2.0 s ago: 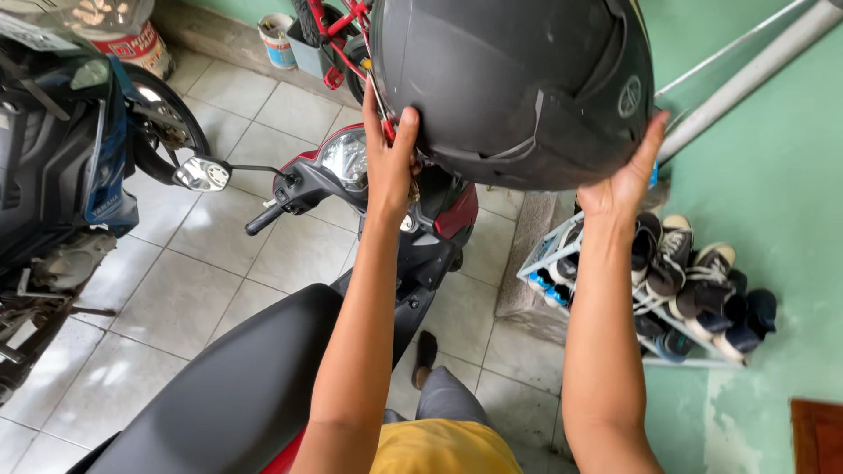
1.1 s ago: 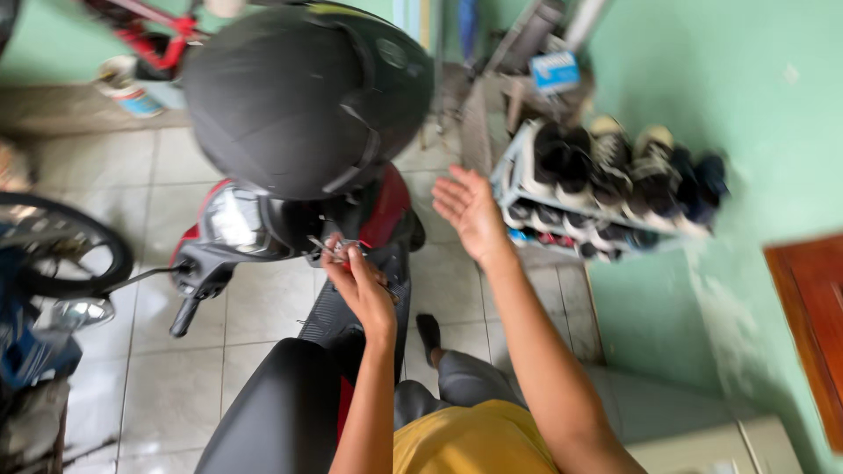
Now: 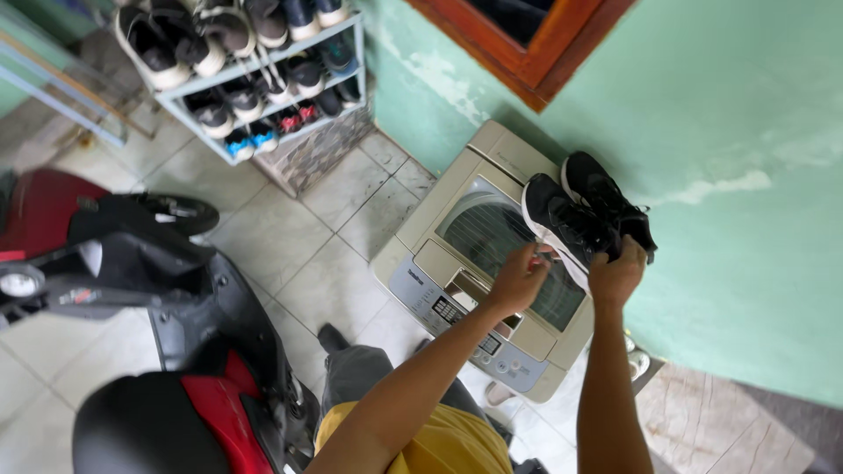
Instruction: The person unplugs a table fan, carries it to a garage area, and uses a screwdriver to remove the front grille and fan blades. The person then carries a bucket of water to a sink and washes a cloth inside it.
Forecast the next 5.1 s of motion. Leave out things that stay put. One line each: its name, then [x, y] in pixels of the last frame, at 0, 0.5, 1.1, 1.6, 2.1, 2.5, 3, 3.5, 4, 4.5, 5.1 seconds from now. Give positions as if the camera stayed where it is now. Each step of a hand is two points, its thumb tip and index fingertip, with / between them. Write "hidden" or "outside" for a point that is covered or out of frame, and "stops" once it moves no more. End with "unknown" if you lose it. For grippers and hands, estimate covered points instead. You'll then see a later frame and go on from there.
red and amber screwdriver: [537, 258] [540, 254] [288, 295] [180, 335] [197, 324] [256, 288] [444, 378] outside outside outside outside
pair of black sneakers with white soles: [587, 219] [584, 222] [299, 248] [200, 320] [213, 313] stops
left hand: [548, 262]/[548, 248] [553, 262]/[548, 245] [303, 288]/[289, 280] [192, 329]/[180, 332] [199, 319]/[200, 315] [250, 289]/[270, 279] [439, 395]/[454, 380] outside outside outside outside
right hand: [608, 253]/[624, 236] [605, 239]/[614, 234] [330, 253]/[334, 241] [226, 300]/[224, 298] [199, 300]/[198, 297] [271, 296]/[270, 286] [446, 397]/[438, 380] outside outside outside outside

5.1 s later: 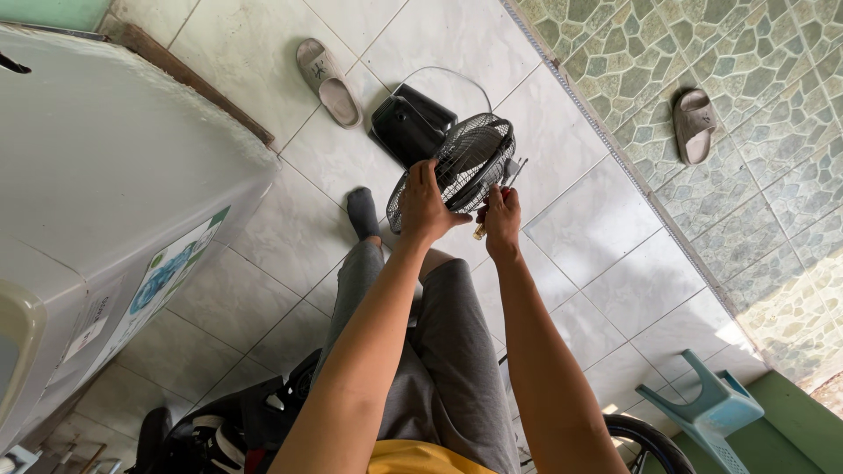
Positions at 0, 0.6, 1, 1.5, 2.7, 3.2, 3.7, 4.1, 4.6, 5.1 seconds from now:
red and amber screwdriver: [501, 195] [502, 201] [521, 207] hidden outside outside outside outside outside outside
black table fan: [441, 151] [441, 145] [439, 177] [445, 223] outside outside outside outside outside outside
fan front wire grille: [469, 176] [479, 161] [489, 182] [590, 250] outside outside outside outside outside hidden
left hand: [470, 216]/[437, 157] [468, 211]/[434, 158] [477, 290]/[405, 231] unknown
right hand: [497, 185]/[492, 196] [501, 190]/[490, 200] [511, 216]/[494, 211] [402, 302]/[342, 315] outside outside outside outside outside outside

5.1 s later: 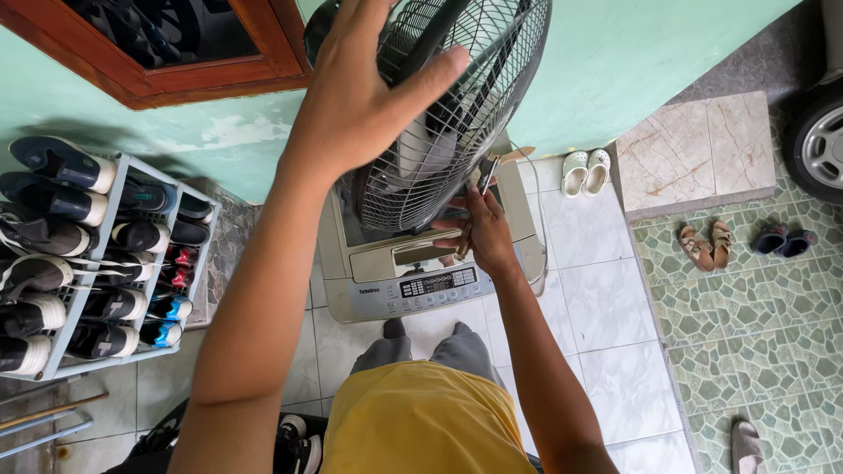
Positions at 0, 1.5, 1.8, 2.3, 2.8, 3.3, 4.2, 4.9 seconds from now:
red and amber screwdriver: [479, 200] [516, 121] [541, 55] [539, 100] [540, 123] [530, 45] [579, 42] outside
black table fan: [432, 112] [421, 95] [431, 104] [410, 102] [408, 119] [417, 100] stops
fan front wire grille: [472, 116] [464, 90] [472, 104] [427, 114] [422, 136] [453, 103] stops
left hand: [453, 64]/outside [439, 280]/[378, 260] [457, 221]/[335, 192] [377, 200]/[287, 132] [365, 213]/[284, 142] [433, 211]/[325, 169] unknown
right hand: [476, 189]/[458, 191] [500, 121]/[496, 117] [534, 53]/[507, 50] [537, 93]/[512, 93] [537, 110]/[514, 103] [520, 48]/[498, 58] [582, 61]/[596, 35] outside

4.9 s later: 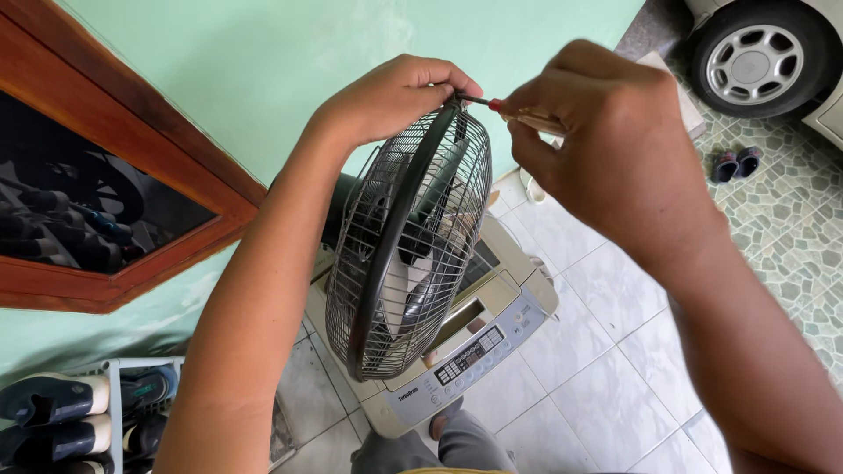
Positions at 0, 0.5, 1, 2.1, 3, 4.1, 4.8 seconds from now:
red and amber screwdriver: [511, 112] [465, 84] [426, 84] [426, 87] [409, 66] [392, 58] [366, 57]
right hand: [511, 117]/[513, 100] [474, 94]/[499, 111] [430, 107]/[450, 118] [413, 107]/[440, 71] [409, 79]/[426, 48] [378, 79]/[396, 48] [358, 76]/[367, 36]

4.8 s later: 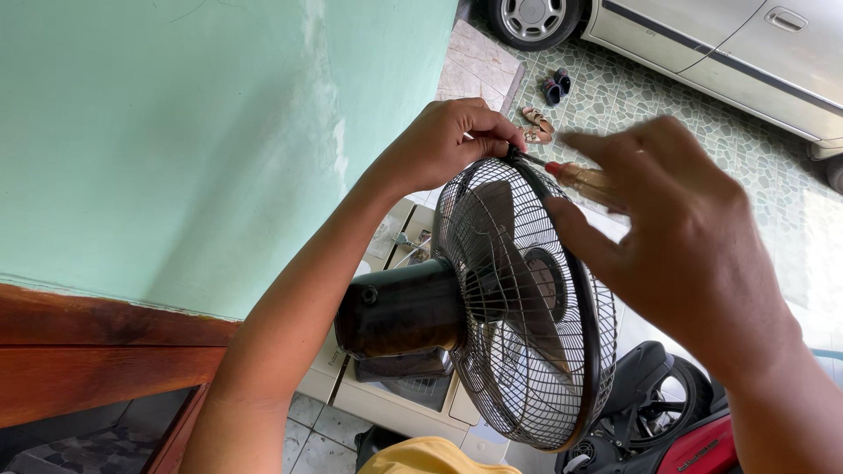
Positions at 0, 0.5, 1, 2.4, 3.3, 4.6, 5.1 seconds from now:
red and amber screwdriver: [569, 176] [568, 171] [555, 180] [559, 165] [578, 180] [674, 206] [582, 286]
left hand: [508, 149]/[519, 147] [504, 147]/[519, 144] [505, 148]/[520, 145] [500, 150]/[518, 149] [507, 149]/[518, 152] [515, 139]/[513, 147] [626, 292]/[606, 261]
right hand: [558, 196]/[563, 157] [574, 185]/[581, 160] [570, 202]/[564, 176] [583, 191]/[576, 163] [579, 200]/[582, 156] [734, 244]/[726, 224] [586, 311]/[573, 297]

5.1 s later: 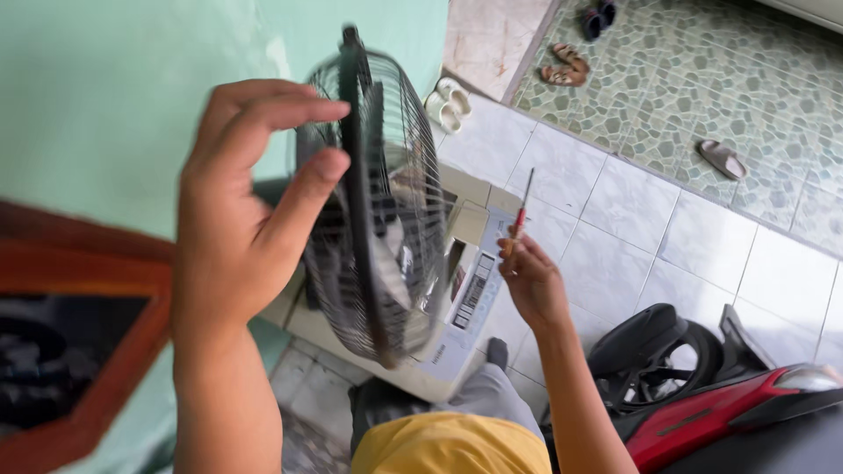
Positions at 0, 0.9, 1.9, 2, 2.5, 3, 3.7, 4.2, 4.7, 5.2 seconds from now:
red and amber screwdriver: [520, 221] [452, 258] [471, 248] stops
fan front wire grille: [402, 211] [402, 211] [446, 182] [439, 183] [447, 195] [453, 193] [473, 207] [456, 213] [494, 207] [583, 212]
left hand: [343, 162]/[329, 125] [478, 387]/[460, 381] [422, 208]/[382, 212] [404, 200]/[376, 208] [398, 189]/[375, 201] [432, 166]/[405, 163] [467, 174]/[409, 172] [442, 191]/[396, 234] [487, 218]/[448, 270] [596, 323]/[523, 338]
right hand: [520, 249]/[512, 234] [449, 265]/[451, 261] [381, 34]/[349, 32] [372, 43]/[348, 47] [401, 67]/[361, 54] [387, 65]/[364, 46] [402, 117]/[385, 67] [403, 111]/[380, 90] [462, 158]/[450, 116] [607, 156]/[559, 112]

